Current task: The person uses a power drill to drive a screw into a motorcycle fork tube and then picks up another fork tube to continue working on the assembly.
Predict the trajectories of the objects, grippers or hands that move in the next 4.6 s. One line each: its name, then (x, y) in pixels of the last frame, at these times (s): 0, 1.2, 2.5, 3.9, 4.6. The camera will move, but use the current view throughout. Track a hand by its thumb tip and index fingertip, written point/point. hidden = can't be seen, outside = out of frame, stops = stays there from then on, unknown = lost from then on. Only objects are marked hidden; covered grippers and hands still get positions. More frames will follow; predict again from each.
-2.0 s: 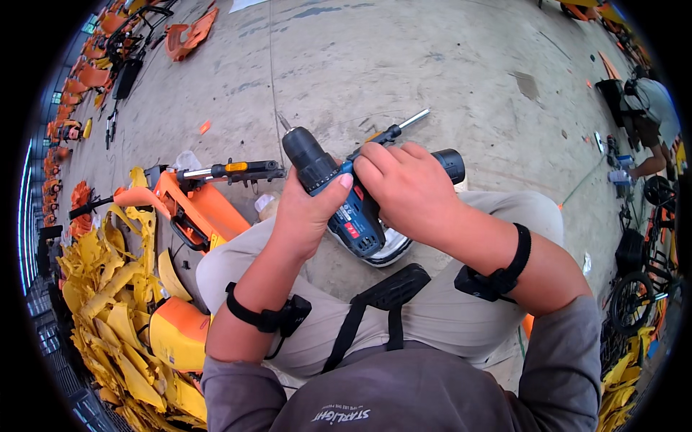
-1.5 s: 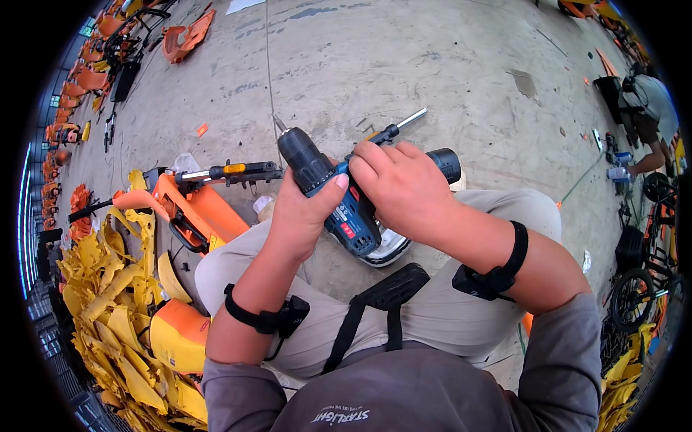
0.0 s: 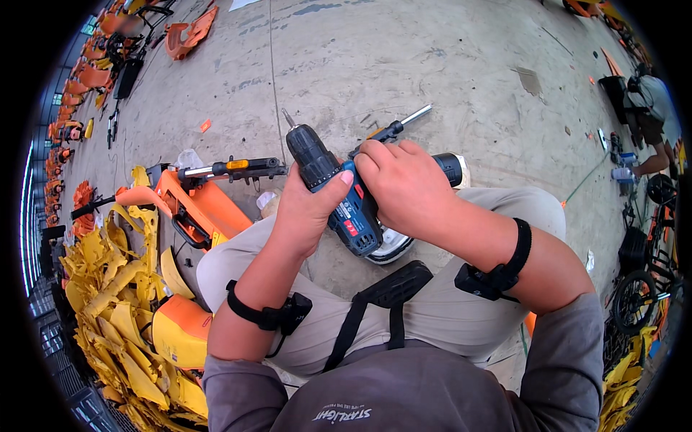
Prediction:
blue and black cordless drill: (346, 199) (345, 200) (345, 204) (425, 109) (481, 80)
left hand: (349, 173)/(334, 162) (346, 175)/(333, 162) (345, 176)/(332, 164) (266, 164)/(316, 126) (322, 120)/(329, 112)
right hand: (379, 187)/(373, 173) (379, 188)/(375, 179) (375, 189)/(372, 179) (386, 138)/(401, 113) (464, 58)/(461, 66)

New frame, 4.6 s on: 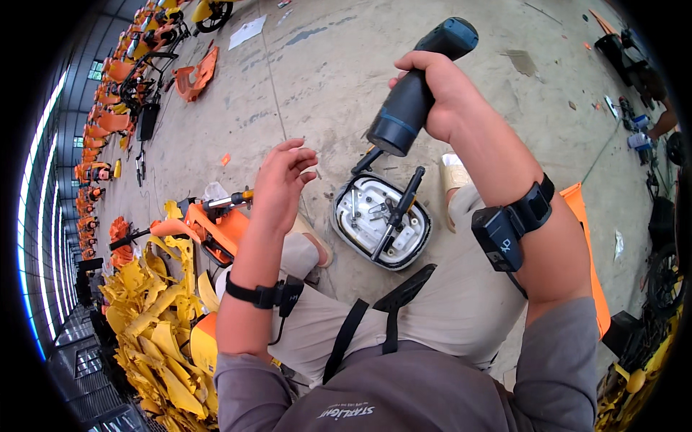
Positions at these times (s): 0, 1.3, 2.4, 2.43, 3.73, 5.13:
blue and black cordless drill: (424, 76) (404, 93) (444, 56) (441, 56) (365, 125) (346, 200)
black and chrome fork tube with amber reflector: (397, 214) (396, 221) (397, 215) (395, 212) (253, 162) (239, 189)
left hand: (292, 149)/(301, 140) (401, 231)/(391, 215) (407, 226)/(401, 228) (405, 223)/(399, 224) (289, 177)/(290, 173) (270, 207)/(276, 196)
right hand: (397, 60)/(403, 67) (377, 80)/(383, 90) (438, 27)/(432, 38) (438, 27)/(432, 38) (349, 152)/(340, 140) (342, 246)/(327, 221)

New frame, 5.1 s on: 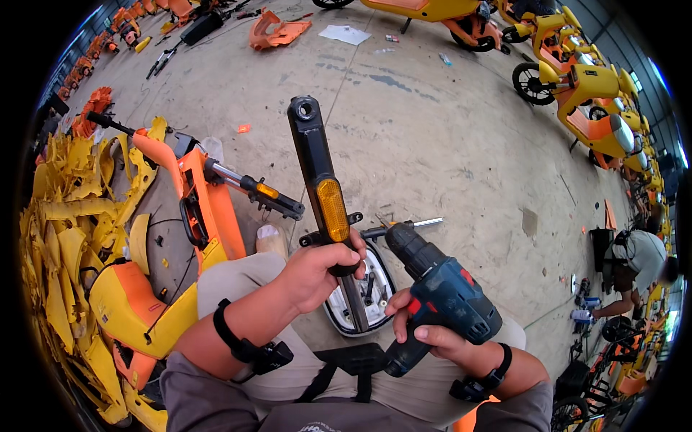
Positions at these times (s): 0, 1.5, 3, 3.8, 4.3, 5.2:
blue and black cordless drill: (438, 297) (396, 324) (460, 233) (473, 230) (469, 230) (462, 232)
black and chrome fork tube with amber reflector: (331, 213) (320, 296) (365, 290) (384, 274) (382, 280) (373, 301)
left hand: (352, 255)/(360, 246) (347, 295)/(345, 280) (363, 290)/(361, 288) (377, 283)/(378, 278) (352, 297)/(360, 291) (349, 292)/(353, 280)
right hand: (419, 331)/(400, 299) (377, 350)/(374, 335) (451, 217)/(449, 223) (470, 212)/(471, 214) (465, 213)/(464, 214) (457, 216)/(456, 218)

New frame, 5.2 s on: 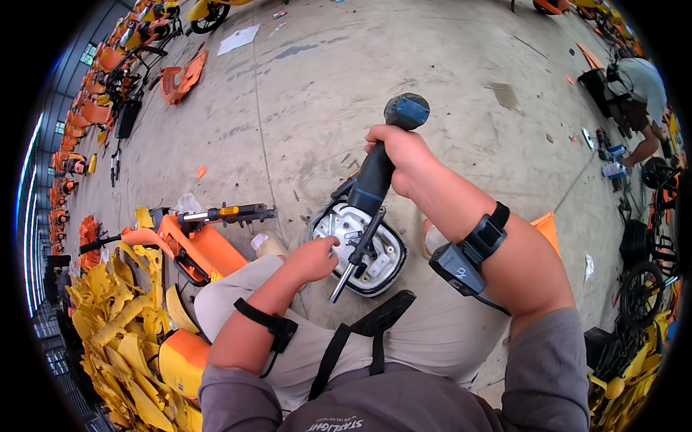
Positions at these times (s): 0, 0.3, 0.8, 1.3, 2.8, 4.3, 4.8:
blue and black cordless drill: (386, 146) (386, 136) (397, 122) (378, 127) (327, 160) (374, 139) (366, 143)
black and chrome fork tube with amber reflector: (346, 186) (346, 186) (346, 186) (346, 186) (411, 156) (165, 266) (158, 224)
left hand: (334, 259)/(336, 245) (341, 269)/(350, 256) (343, 196)/(346, 184) (345, 179)/(336, 163) (376, 194)/(373, 196) (215, 275)/(216, 252) (303, 233)/(297, 226)
right hand: (368, 134)/(372, 136) (369, 122)/(372, 126) (381, 102)/(381, 109) (369, 105)/(369, 114) (311, 153)/(312, 159) (353, 127)/(358, 128) (351, 134)/(353, 132)

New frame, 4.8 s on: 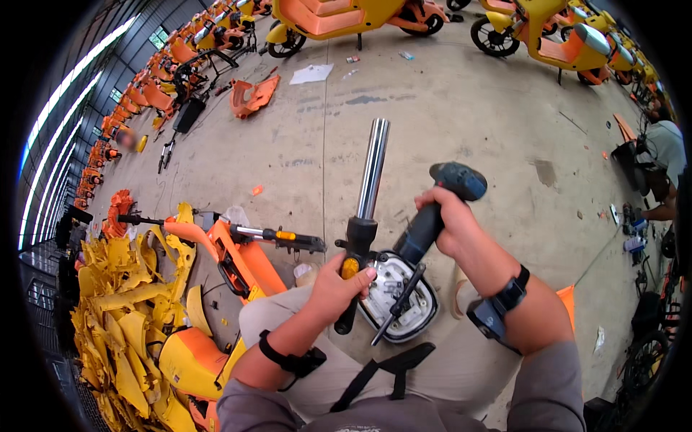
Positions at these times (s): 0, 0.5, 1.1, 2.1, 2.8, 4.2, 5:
blue and black cordless drill: (437, 207) (430, 232) (418, 266) (419, 280) (413, 286) (420, 295) (416, 290)
black and chrome fork tube with amber reflector: (360, 235) (283, 211) (246, 240) (265, 238) (273, 241) (283, 248) (283, 243)
left hand: (374, 271)/(368, 264) (336, 225)/(342, 211) (315, 234)/(322, 201) (329, 269)/(313, 217) (340, 268)/(322, 225) (358, 269)/(346, 234) (355, 265)/(339, 228)
right hand: (427, 197)/(427, 196) (422, 248)/(408, 235) (405, 290)/(382, 261) (407, 304)/(396, 263) (398, 311)/(389, 272) (401, 314)/(397, 308) (399, 308)/(391, 284)

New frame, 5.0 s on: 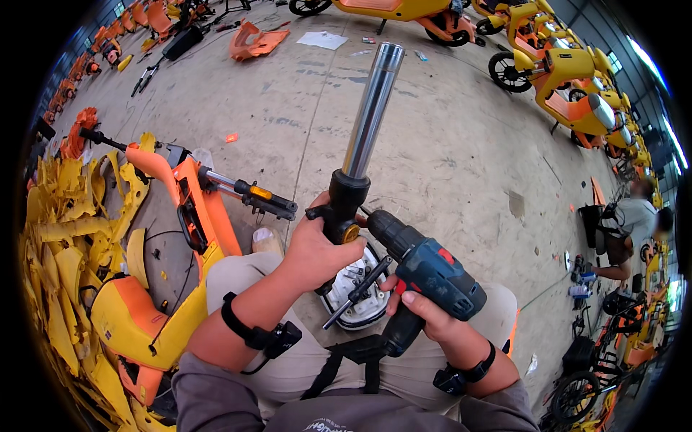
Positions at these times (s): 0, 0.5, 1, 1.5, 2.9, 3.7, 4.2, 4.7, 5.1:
blue and black cordless drill: (426, 279) (431, 277) (417, 294) (424, 283) (422, 306) (375, 321) (395, 325) (404, 314) (397, 319)
black and chrome fork tube with amber reflector: (347, 197) (347, 199) (355, 208) (338, 197) (323, 199) (329, 199) (337, 203) (365, 224) (366, 229)
left hand: (364, 241)/(352, 198) (362, 245)/(352, 202) (352, 256)/(359, 209) (355, 244)/(358, 196) (297, 174)/(344, 187) (323, 183)/(349, 199) (322, 196)/(358, 205) (381, 266)/(378, 225) (374, 263)/(368, 220)
right hand: (407, 295)/(399, 269) (410, 294)/(401, 270) (420, 295)/(418, 252) (413, 297)/(415, 249) (398, 322)/(409, 270) (381, 327)/(379, 282) (395, 323)/(393, 296) (418, 297)/(403, 290) (395, 319)/(406, 288)

